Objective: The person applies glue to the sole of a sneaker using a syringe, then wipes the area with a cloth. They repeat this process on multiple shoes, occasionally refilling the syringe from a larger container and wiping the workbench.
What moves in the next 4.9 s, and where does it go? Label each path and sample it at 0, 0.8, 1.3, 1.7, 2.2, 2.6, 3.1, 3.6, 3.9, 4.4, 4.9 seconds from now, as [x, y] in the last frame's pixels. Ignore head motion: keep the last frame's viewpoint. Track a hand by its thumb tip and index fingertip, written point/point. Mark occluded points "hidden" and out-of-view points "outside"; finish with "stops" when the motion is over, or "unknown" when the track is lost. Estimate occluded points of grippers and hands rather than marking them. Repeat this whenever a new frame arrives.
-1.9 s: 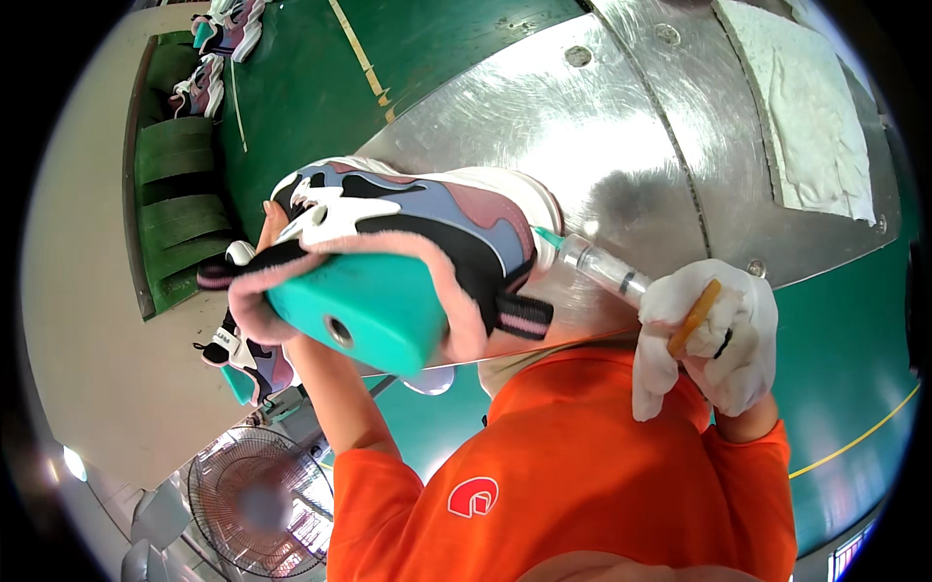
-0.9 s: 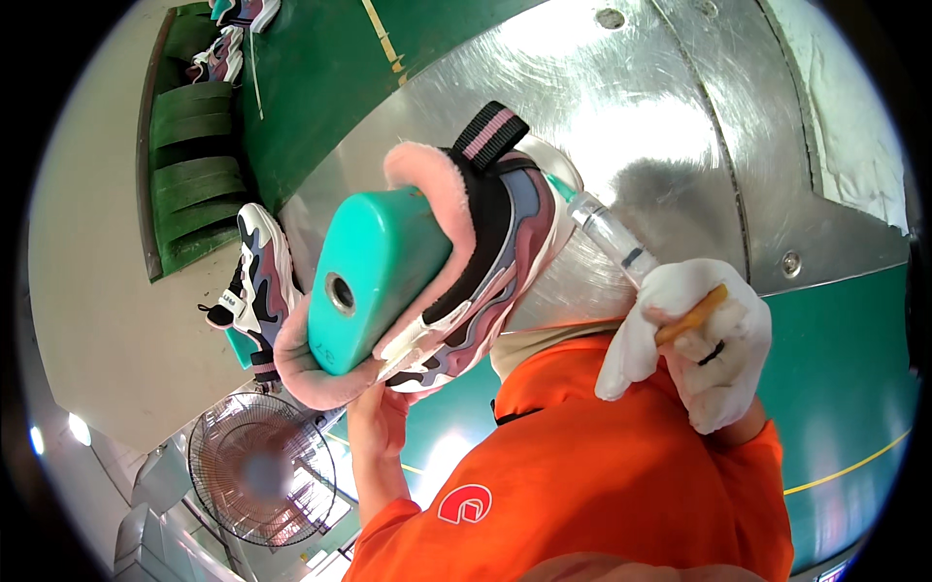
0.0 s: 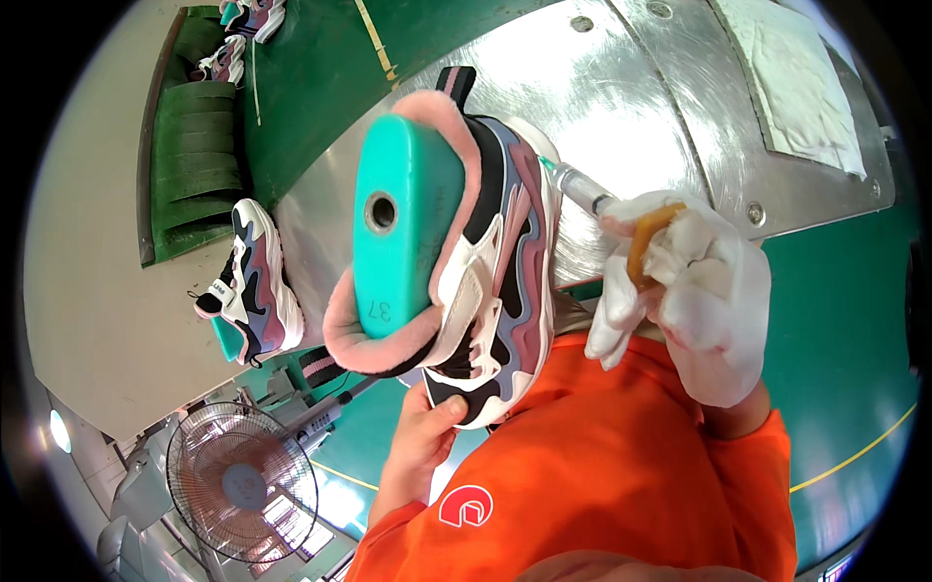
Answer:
sneaker with teal shoe last: [459, 262] [507, 262] [431, 220] [405, 142] [423, 209] [403, 190] [409, 160] [401, 176] [410, 222] [427, 280] [426, 299]
glue syringe bunched with rubber piece and rag: [590, 195] [590, 243] [733, 131] [725, 121] [674, 117] [613, 123] [564, 126] [553, 50] [556, 21] [586, 160] [595, 164]
left hand: [459, 401]/[476, 364] [509, 409]/[525, 360] [390, 349]/[444, 344] [359, 277]/[406, 270] [317, 268]/[292, 229] [381, 207]/[313, 116] [363, 146]/[354, 113] [376, 194]/[334, 121] [421, 279]/[320, 201] [387, 309]/[355, 285] [407, 326]/[372, 326]
right hand: [654, 269]/[607, 231] [658, 343]/[623, 251] [673, 217]/[713, 147] [651, 195]/[696, 140] [625, 210]/[655, 148] [619, 216]/[578, 171] [590, 205]/[535, 163] [539, 191]/[537, 123] [574, 156]/[554, 96] [596, 249]/[558, 216] [600, 254]/[565, 225]

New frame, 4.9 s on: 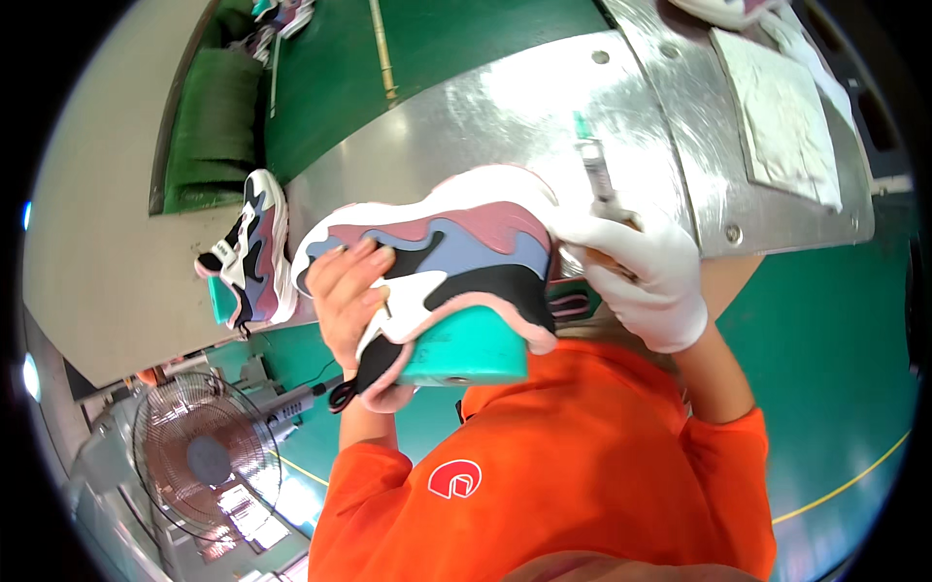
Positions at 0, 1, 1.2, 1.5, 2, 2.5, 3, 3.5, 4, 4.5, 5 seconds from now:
sneaker with teal shoe last: [434, 274] [448, 302] [439, 293] [439, 282] [435, 276] [436, 277] [436, 276] [431, 284] [421, 242] [336, 56] [390, 16]
glue syringe bunched with rubber piece and rag: [597, 175] [769, 141] [766, 141] [698, 174] [592, 205] [600, 209] [628, 222] [472, 95] [740, 121] [769, 141] [772, 138]
left hand: [412, 297]/[381, 290] [440, 345]/[441, 357] [426, 330]/[417, 336] [415, 308]/[402, 310] [406, 294]/[387, 300] [405, 299]/[385, 299] [407, 294]/[384, 298] [405, 297]/[387, 300] [421, 288]/[357, 243] [298, 53]/[285, 56] [381, 2]/[347, 15]
right hand: [592, 254]/[566, 222] [717, 190]/[754, 139] [712, 177]/[748, 135] [755, 224]/[723, 173] [772, 236]/[675, 212] [766, 243]/[700, 228] [781, 241]/[732, 239] [519, 207]/[490, 126] [690, 209]/[725, 141] [708, 194]/[748, 155] [723, 173]/[755, 137]

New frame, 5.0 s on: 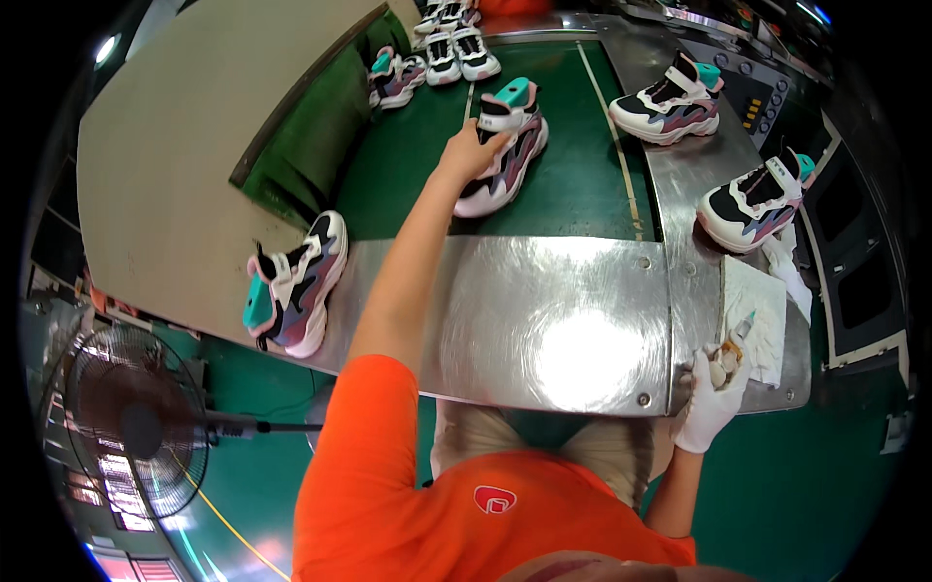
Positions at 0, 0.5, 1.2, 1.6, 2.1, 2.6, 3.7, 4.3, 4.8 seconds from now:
glue syringe bunched with rubber piece and rag: [738, 336] [744, 348] [708, 357] hidden hidden hidden [713, 374] [711, 364] [724, 357]
sneaker with teal shoe last: [667, 105] [667, 105] [667, 105] [667, 105] [667, 105] [667, 105] [667, 105] [721, 151] [717, 159]
left hand: [506, 135]/[470, 125] [388, 273]/[380, 251] [472, 30]/[462, 40] [550, 3]/[544, 15] [566, 23]/[549, 29] [560, 17]/[552, 31] [639, 79]/[641, 101] [713, 186]/[706, 161] [616, 118]/[606, 108]
right hand: [697, 357]/[727, 334] [701, 378]/[723, 347] [681, 371]/[711, 346] [677, 373]/[708, 353] [670, 392]/[701, 384] [667, 399]/[698, 395] [668, 383]/[690, 371] [663, 371]/[690, 353] [678, 369]/[711, 354]

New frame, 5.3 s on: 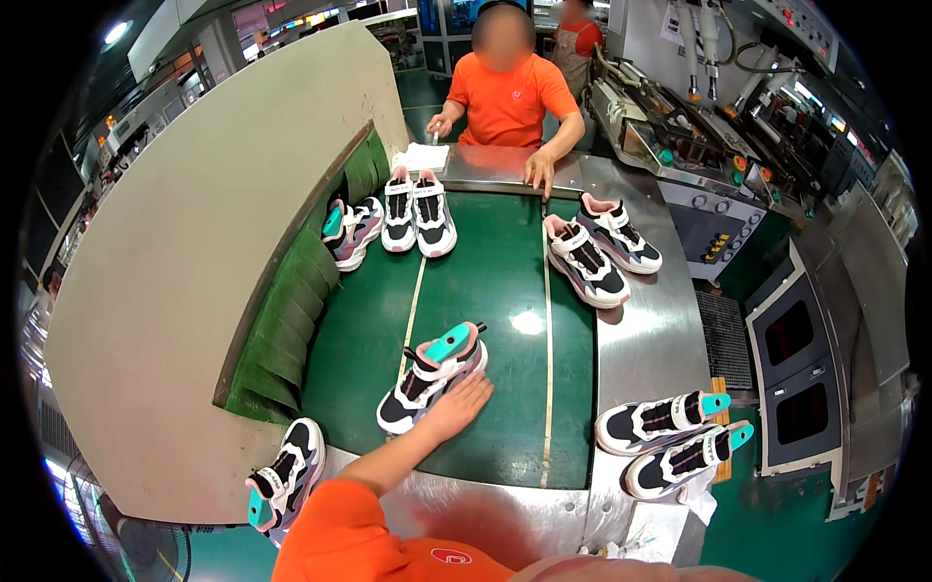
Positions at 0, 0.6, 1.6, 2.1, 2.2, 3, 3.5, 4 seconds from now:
sneaker with teal shoe last: [433, 378] [386, 336] stops
pink-lined sneaker without last: [585, 262] [585, 262] [585, 262] [585, 262] [585, 262] [585, 262] [613, 270] [586, 334]
pink-lined sneaker without last: [620, 234] [620, 234] [620, 234] [620, 234] [620, 234] [620, 234] [633, 239] [589, 281]
left hand: [474, 404]/[488, 385] [507, 366]/[517, 344] [610, 485]/[633, 452] [585, 456]/[598, 416] [574, 460]/[590, 423] [558, 227]/[565, 204] [592, 230]/[599, 227] [552, 297]/[560, 289]
right hand: [574, 555]/[596, 546] [581, 538]/[608, 525] [585, 530]/[613, 515] [589, 531]/[618, 515] [589, 534]/[617, 518] [589, 553]/[611, 544] [581, 557]/[592, 565] [581, 553]/[598, 550]

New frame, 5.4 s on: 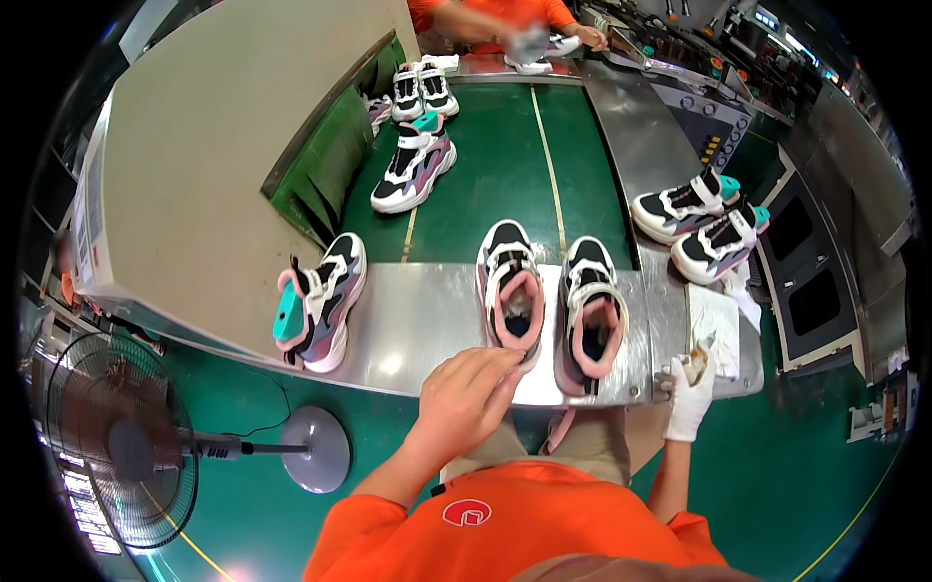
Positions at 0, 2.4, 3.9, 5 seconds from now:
glue syringe bunched with rubber piece and rag: [702, 351] [709, 395] [741, 293] [755, 329]
pink-lined sneaker without last: [510, 291] [510, 291] [479, 294] [458, 333]
right hand: [672, 362]/[691, 346] [681, 407]/[708, 384] [689, 330]/[718, 300] [697, 363]/[730, 336]

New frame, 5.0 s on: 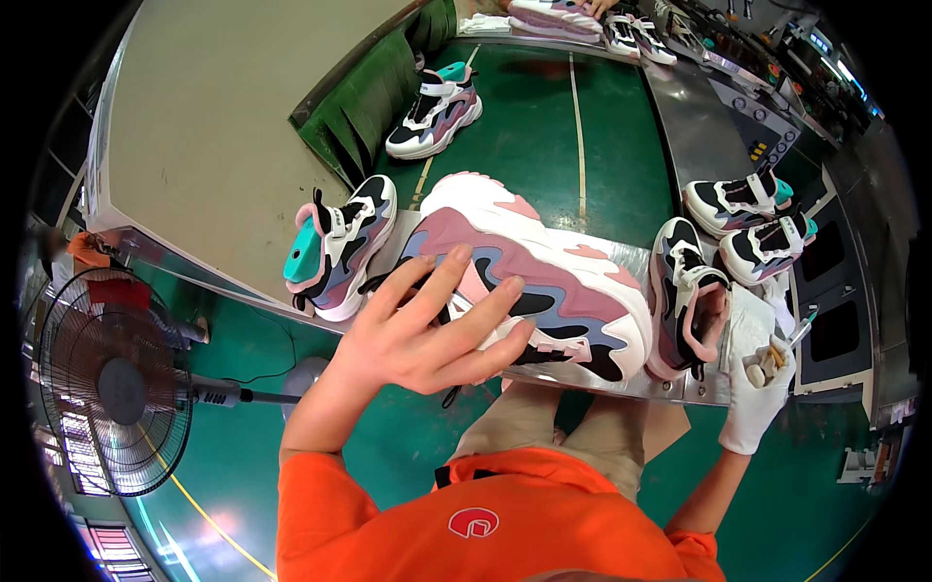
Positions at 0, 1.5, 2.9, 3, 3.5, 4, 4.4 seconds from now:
glue syringe bunched with rubber piece and rag: [795, 335] [761, 363] hidden hidden hidden hidden hidden
pink-lined sneaker without last: [517, 284] [525, 323] [535, 352] [534, 354] [526, 351] [543, 349] [543, 346]
left hand: [493, 322]/[517, 317] [495, 325]/[518, 310] [492, 352]/[509, 340] [493, 355]/[507, 345] [504, 353]/[513, 348] [509, 347]/[522, 339] [515, 342]/[528, 331]
right hand: [736, 359]/[770, 337] [732, 376]/[758, 357] [595, 329]/[612, 338] [588, 325]/[607, 335] [583, 350]/[588, 342] [604, 322]/[619, 327] [612, 342]/[611, 332]

